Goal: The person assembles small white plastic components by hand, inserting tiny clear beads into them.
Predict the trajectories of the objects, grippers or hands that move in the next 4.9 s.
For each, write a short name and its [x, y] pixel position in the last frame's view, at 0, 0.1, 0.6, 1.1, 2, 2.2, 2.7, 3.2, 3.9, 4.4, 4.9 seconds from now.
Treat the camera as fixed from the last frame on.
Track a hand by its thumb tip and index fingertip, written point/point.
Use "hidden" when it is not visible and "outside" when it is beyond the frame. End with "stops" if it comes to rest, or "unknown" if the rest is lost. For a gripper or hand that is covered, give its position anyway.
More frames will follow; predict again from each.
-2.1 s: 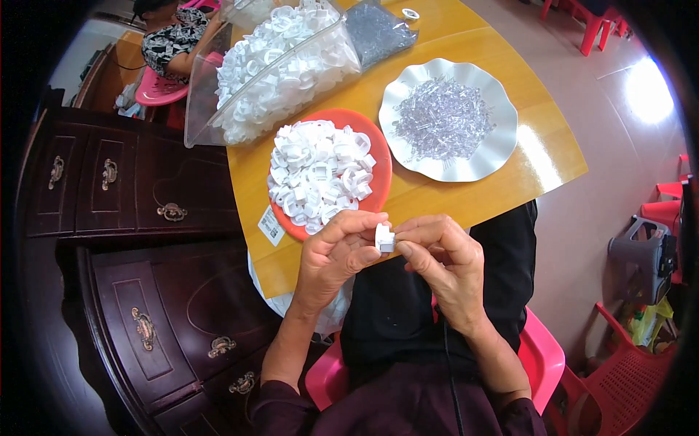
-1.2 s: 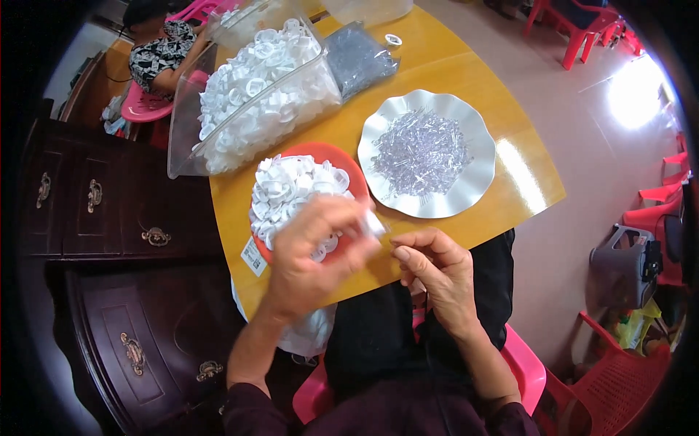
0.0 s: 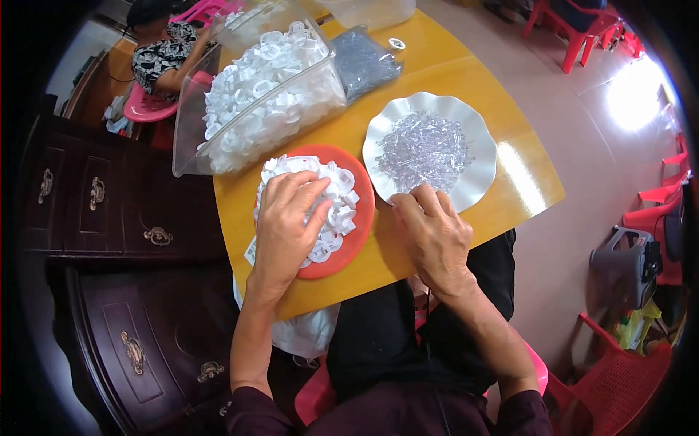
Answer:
white plastic component: hidden hidden hidden [306, 210] [357, 253] [357, 250] [359, 249] [361, 251] [363, 256] [367, 259] [372, 261]
clear bead with wire leads: hidden hidden [418, 207] [411, 227] [379, 262] [373, 263] [378, 258] [379, 258] [380, 261] [383, 260] [385, 264]
left hand: [325, 203]/[322, 181] [331, 206]/[327, 180] [331, 204]/[328, 184] [329, 210]/[322, 192] [346, 255]/[357, 222] [342, 249]/[356, 221] [349, 258]/[362, 223] [347, 258]/[366, 226] [352, 263]/[368, 233] [357, 264]/[371, 236] [367, 275]/[373, 235]
right hand: [405, 214]/[402, 208] [410, 218]/[408, 213] [422, 214]/[427, 210] [425, 228]/[420, 224] [387, 269]/[384, 255] [381, 268]/[381, 255] [387, 264]/[386, 252] [385, 267]/[386, 252] [385, 268]/[386, 255] [389, 265]/[391, 255] [389, 271]/[389, 259]

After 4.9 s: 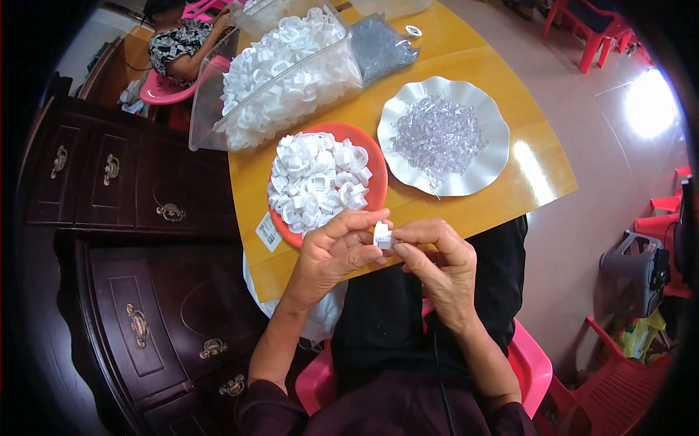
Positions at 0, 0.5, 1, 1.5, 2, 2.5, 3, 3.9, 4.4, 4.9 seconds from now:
white plastic component: [382, 237] [385, 243] [371, 174] hidden hidden hidden hidden hidden hidden hidden
clear bead with wire leads: hidden hidden hidden hidden [455, 169] [428, 185] [405, 214] [365, 251] [369, 265] [396, 254]
left hand: [377, 250]/[384, 211] [380, 263]/[383, 219] [370, 193]/[371, 153] [298, 84]/[287, 48] [367, 182]/[375, 161] [410, 207]/[426, 183] [380, 228]/[383, 203] [359, 253]/[357, 242] [363, 274]/[358, 263] outside
right hand: [399, 248]/[399, 236] [400, 249]/[401, 245] [429, 225]/[437, 211] [445, 201]/[439, 190] [462, 176]/[463, 168] [429, 197]/[435, 178] [412, 217]/[409, 201] [368, 257]/[372, 239] [372, 269]/[369, 260] [403, 259]/[403, 253]

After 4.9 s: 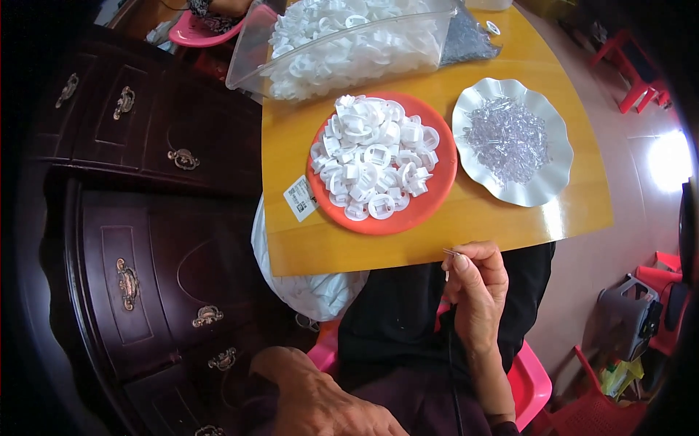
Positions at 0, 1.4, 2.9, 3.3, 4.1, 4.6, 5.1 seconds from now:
white plastic component: hidden [369, 187] [419, 235] [419, 237] [423, 242] [430, 249] [434, 253]
clear bead with wire leads: [451, 252] [456, 247] [439, 240] [439, 242] [440, 244] [441, 248] hidden
left hand: outside [383, 207]/[375, 170] [408, 251]/[411, 210] [407, 254]/[411, 211] [411, 263]/[420, 228] [417, 269]/[430, 237] [424, 270]/[434, 244]
right hand: [459, 258]/[458, 252] [464, 254]/[464, 251] [445, 249]/[447, 247] [444, 251]/[447, 246] [447, 253]/[447, 247] [447, 256]/[446, 249] [453, 254]/[451, 253]

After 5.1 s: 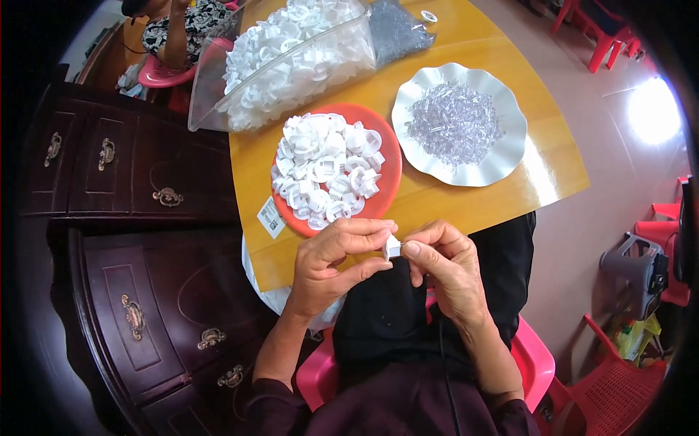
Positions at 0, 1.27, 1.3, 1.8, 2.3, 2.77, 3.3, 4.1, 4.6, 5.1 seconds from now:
clear bead with wire leads: hidden hidden hidden [444, 176] [391, 239] [384, 237] [409, 247] [453, 247] [442, 245] [407, 248]
left hand: [386, 266]/[388, 239] [360, 125]/[375, 103] [365, 134]/[381, 112] [385, 194]/[400, 179] [386, 249]/[384, 231] [376, 242]/[374, 235] [365, 293]/[363, 280] [419, 227]/[427, 205] [301, 198]/[298, 175] [321, 214]/[312, 194]
right hand: [411, 245]/[410, 245] [454, 191]/[457, 176] [453, 191]/[456, 177] [451, 186]/[456, 181] [399, 249]/[402, 236] [389, 243]/[391, 230] [411, 256]/[409, 246] [458, 256]/[460, 246] [448, 254]/[448, 245] [409, 258]/[411, 248]

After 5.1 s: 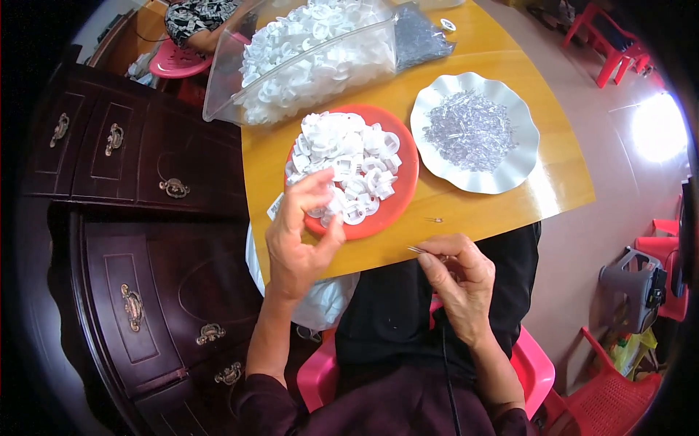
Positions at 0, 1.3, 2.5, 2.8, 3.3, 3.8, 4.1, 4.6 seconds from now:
white plastic component: [331, 204] [384, 228] [385, 238] [389, 241] [393, 243] [400, 250] [407, 255] [351, 155]
clear bead with wire leads: [419, 251] [399, 237] [403, 243] [406, 246] [407, 248] [411, 252] hidden hidden
left hand: [335, 213]/[329, 192] [383, 239]/[385, 205] [384, 258]/[385, 213] [387, 263]/[389, 217] [393, 265]/[395, 217] [401, 274]/[401, 231] [408, 278]/[410, 241] [352, 173]/[348, 142]
right hand: [421, 261]/[424, 251] [404, 250]/[409, 237] [410, 252]/[413, 245] [413, 253]/[416, 246] [414, 255]/[416, 248] [420, 257]/[419, 252] [420, 262]/[421, 259] [450, 243]/[455, 234]

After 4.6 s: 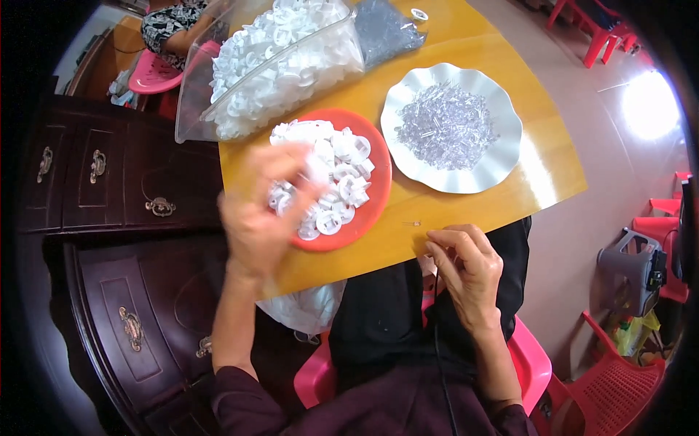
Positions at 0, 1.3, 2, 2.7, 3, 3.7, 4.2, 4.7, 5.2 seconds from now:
clear bead with wire leads: [415, 223] [383, 285] [373, 288] [387, 270] [387, 270] [367, 268] stops
left hand: [320, 189]/[311, 159] [381, 290]/[382, 288] [361, 290]/[362, 288] [327, 232]/[332, 206] [327, 227]/[336, 206] [343, 280]/[342, 239] [339, 276]/[338, 241] [343, 276]/[344, 239] [348, 283]/[344, 247]
right hand: [430, 248]/[435, 239] [391, 293]/[394, 284] [378, 294]/[381, 286] [393, 276]/[396, 273] [394, 276]/[396, 273] [373, 277]/[371, 272] stops

